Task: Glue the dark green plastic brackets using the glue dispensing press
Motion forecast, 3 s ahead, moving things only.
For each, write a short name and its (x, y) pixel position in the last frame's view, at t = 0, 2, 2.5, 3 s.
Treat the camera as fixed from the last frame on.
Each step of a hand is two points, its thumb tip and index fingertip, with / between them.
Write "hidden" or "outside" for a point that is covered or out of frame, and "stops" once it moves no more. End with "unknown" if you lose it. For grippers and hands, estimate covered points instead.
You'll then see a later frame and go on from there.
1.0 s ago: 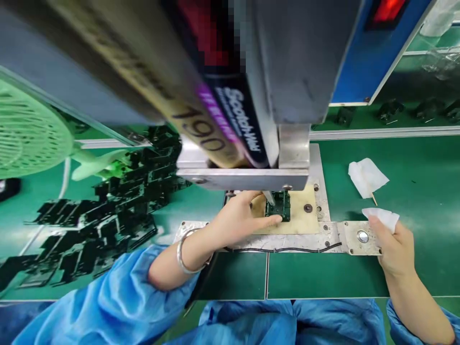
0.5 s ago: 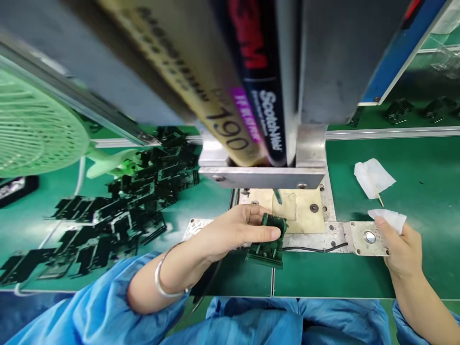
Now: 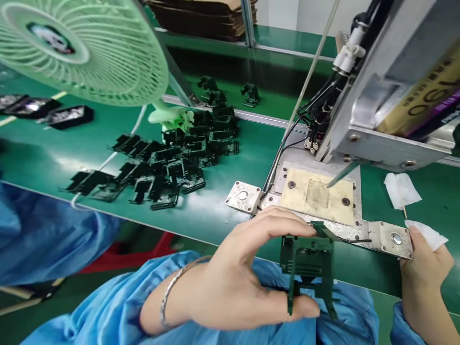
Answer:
crumpled white tissue: (427, 234) (399, 227) (405, 228) (410, 230)
right hand: (409, 224)/(413, 226) (393, 219)/(383, 226) unknown

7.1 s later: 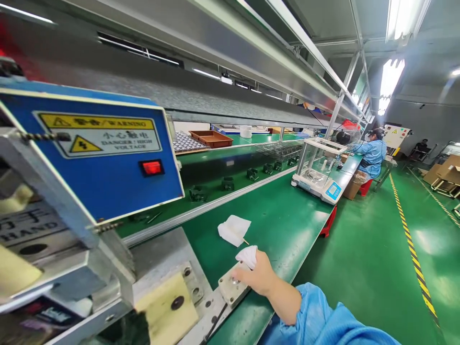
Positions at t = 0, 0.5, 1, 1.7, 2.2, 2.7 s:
crumpled white tissue: (247, 256) (249, 256) (259, 259) (260, 258) (262, 256) (268, 254)
right hand: (231, 276)/(237, 260) (232, 274)/(238, 259) (243, 273)/(250, 260) (244, 274)/(253, 260) (245, 272)/(256, 258) (252, 270)/(265, 269)

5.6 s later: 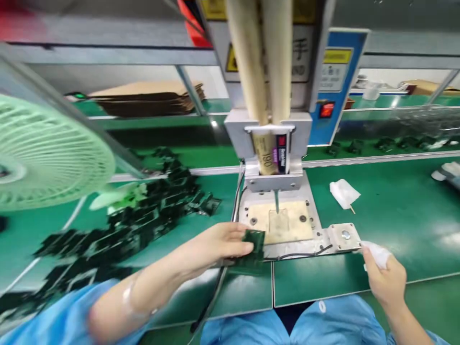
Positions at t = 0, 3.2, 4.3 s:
dark green plastic bracket: (249, 249) (279, 219) (279, 219)
crumpled white tissue: (377, 254) hidden (363, 229)
left hand: (252, 245)/(251, 234) (209, 240)/(210, 236) (211, 238)/(207, 235)

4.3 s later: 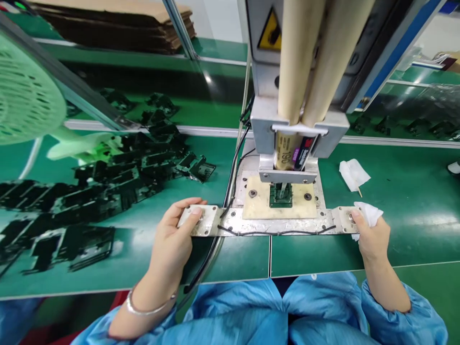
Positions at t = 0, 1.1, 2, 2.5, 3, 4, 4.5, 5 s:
dark green plastic bracket: (281, 195) (281, 195) (267, 263) outside outside (225, 203) (229, 142) (230, 110)
dark green plastic bracket: (197, 168) (197, 168) (197, 168) (197, 168) (197, 168) (197, 168) (200, 163) (203, 158)
crumpled white tissue: (369, 214) (370, 214) (383, 223) (312, 328) (382, 329) (383, 254) (383, 250) (383, 247)
left hand: (204, 206)/(199, 202) (217, 203)/(206, 186) (274, 221)/(289, 249) (288, 313)/(274, 334) outside/(275, 284) (226, 224)/(211, 185) unknown
right hand: (351, 210)/(356, 207) (352, 211)/(359, 208) (367, 218)/(370, 216) outside/(311, 339) (346, 337)/(349, 328) (361, 247)/(367, 248) unknown

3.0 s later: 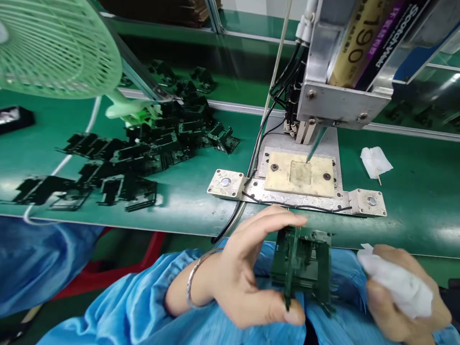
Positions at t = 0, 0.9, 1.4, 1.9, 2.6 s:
dark green plastic bracket: (303, 266) (256, 162) (257, 111) (258, 84) (258, 84)
crumpled white tissue: (395, 283) (396, 237) (395, 235) (395, 234) (392, 229)
left hand: (306, 334)/(307, 223) (253, 184)/(242, 147) unknown
right hand: (358, 287)/(362, 280) (373, 228)/(380, 230) unknown

